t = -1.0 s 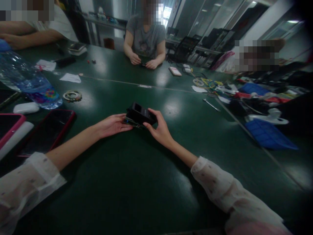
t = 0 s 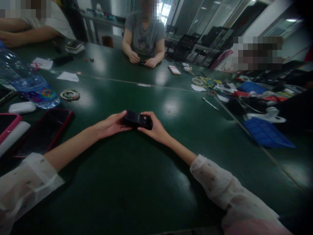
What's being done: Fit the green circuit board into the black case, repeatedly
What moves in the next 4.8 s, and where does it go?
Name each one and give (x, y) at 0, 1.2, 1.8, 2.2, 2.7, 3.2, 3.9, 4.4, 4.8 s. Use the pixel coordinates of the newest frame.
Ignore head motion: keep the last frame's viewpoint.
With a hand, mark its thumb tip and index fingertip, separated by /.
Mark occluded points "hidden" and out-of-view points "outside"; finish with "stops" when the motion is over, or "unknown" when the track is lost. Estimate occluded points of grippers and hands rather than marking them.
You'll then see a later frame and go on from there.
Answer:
black plastic case: (138, 120) (138, 120) (138, 119) (137, 118) (136, 118) (137, 118) (138, 116) (153, 104) (152, 106)
left hand: (127, 111)/(131, 113) (131, 118)/(133, 112) (129, 115)/(132, 113) (129, 113)/(133, 112) (126, 108)/(132, 111) (123, 112)/(130, 113) (125, 114)/(131, 113) stops
right hand: (139, 129)/(141, 115) (144, 126)/(142, 115) (141, 123)/(140, 114) (140, 123)/(140, 115) (136, 126)/(138, 113) (137, 125)/(139, 113) (137, 124)/(140, 112) (152, 111)/(160, 99) (152, 112)/(157, 102)

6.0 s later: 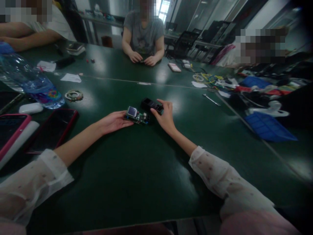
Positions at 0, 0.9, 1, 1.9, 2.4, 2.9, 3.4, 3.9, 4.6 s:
black plastic case: (152, 106) (150, 107) (151, 108) (152, 107) (153, 106) (155, 102) (141, 113) (138, 117) (137, 116)
left hand: (128, 115)/(133, 111) (128, 117)/(134, 111) (127, 116)/(133, 112) (127, 117)/(134, 111) (127, 117)/(133, 111) (127, 117)/(133, 112) (127, 115)/(133, 112) (124, 108)/(131, 110) (128, 112)/(132, 109)
right hand: (152, 109)/(156, 100) (152, 113)/(154, 102) (152, 113)/(154, 102) (153, 112)/(157, 103) (153, 113)/(157, 102) (154, 110)/(163, 99) (143, 120)/(148, 106) (140, 125)/(142, 111) (143, 123)/(143, 110)

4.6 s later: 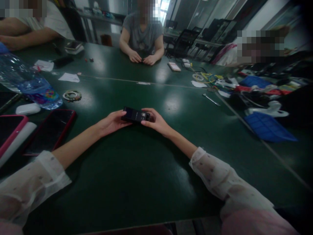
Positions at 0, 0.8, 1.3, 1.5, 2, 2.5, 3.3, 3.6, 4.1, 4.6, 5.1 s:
green circuit board with small screen: hidden hidden hidden hidden hidden hidden (135, 116) (135, 116) (135, 115) (135, 109) (135, 108)
black plastic case: (136, 116) (137, 118) (138, 117) (136, 117) (137, 116) (139, 114) (153, 102) (152, 103) (149, 107) (148, 105) (146, 102)
right hand: (142, 124)/(142, 111) (142, 125)/(139, 113) (139, 124)/(140, 114) (139, 123)/(140, 111) (139, 125)/(141, 112) (140, 122)/(143, 110) (152, 109)/(159, 97) (153, 111)/(158, 100) (151, 113)/(155, 101) (150, 111)/(152, 98) (148, 107)/(151, 95)

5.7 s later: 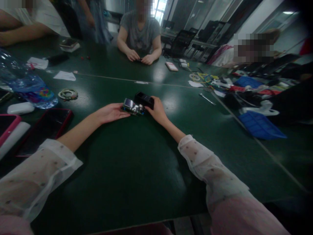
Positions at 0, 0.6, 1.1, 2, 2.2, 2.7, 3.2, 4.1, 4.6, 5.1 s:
black plastic case: (145, 101) (149, 93) (136, 103) (134, 107) (134, 107) (134, 107) (134, 106) (135, 106) (135, 105) (137, 103)
left hand: (124, 106)/(131, 103) (122, 101)/(128, 103) (122, 101)/(127, 101) (125, 102)/(128, 100) (125, 103)/(128, 101) (125, 102)/(128, 101) (121, 99)/(128, 100) (121, 101)/(128, 101) (122, 102)/(129, 102) (124, 108)/(130, 102)
right hand: (147, 107)/(149, 97) (149, 99)/(154, 90) (138, 110)/(140, 98) (136, 115)/(137, 103) (137, 116)/(138, 103) (136, 116)/(138, 104) (136, 115)/(138, 103) (137, 114)/(139, 103) (137, 113)/(140, 102) (138, 111)/(141, 100)

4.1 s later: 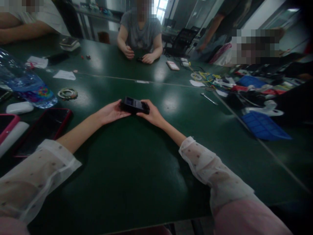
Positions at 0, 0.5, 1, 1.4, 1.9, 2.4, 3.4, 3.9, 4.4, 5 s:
black plastic case: (135, 106) (136, 105) (137, 103) (139, 102) (146, 94) (148, 100) (147, 99) (148, 100) (161, 92) (145, 90)
left hand: (121, 101)/(129, 101) (122, 102)/(129, 102) (124, 108)/(130, 102) (124, 107)/(130, 102) (124, 108)/(130, 102) (124, 108)/(130, 102) (125, 108)/(130, 103) (124, 107)/(131, 102) (124, 107)/(130, 103) (123, 103)/(129, 102)
right hand: (137, 114)/(139, 103) (137, 113)/(141, 102) (138, 111)/(141, 100) (139, 110)/(143, 99) (146, 102)/(150, 92) (149, 105)/(153, 94) (149, 104)/(151, 91) (150, 106)/(153, 94) (160, 95)/(167, 92) (145, 98)/(151, 86)

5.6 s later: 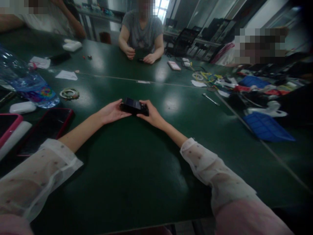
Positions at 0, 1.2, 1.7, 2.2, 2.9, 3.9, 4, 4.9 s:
black plastic case: (135, 107) (135, 107) (136, 107) (136, 105) (137, 104) (146, 94) (149, 94) (151, 99)
left hand: (123, 100)/(130, 101) (123, 100)/(130, 101) (122, 101)/(130, 101) (122, 103)/(130, 103) (125, 105)/(131, 102) stops
right hand: (139, 114)/(140, 102) (138, 115)/(139, 102) (138, 115)/(140, 103) (138, 114)/(141, 102) (138, 114)/(142, 101) (146, 103)/(151, 90) (148, 101)/(154, 90) (153, 105)/(155, 95)

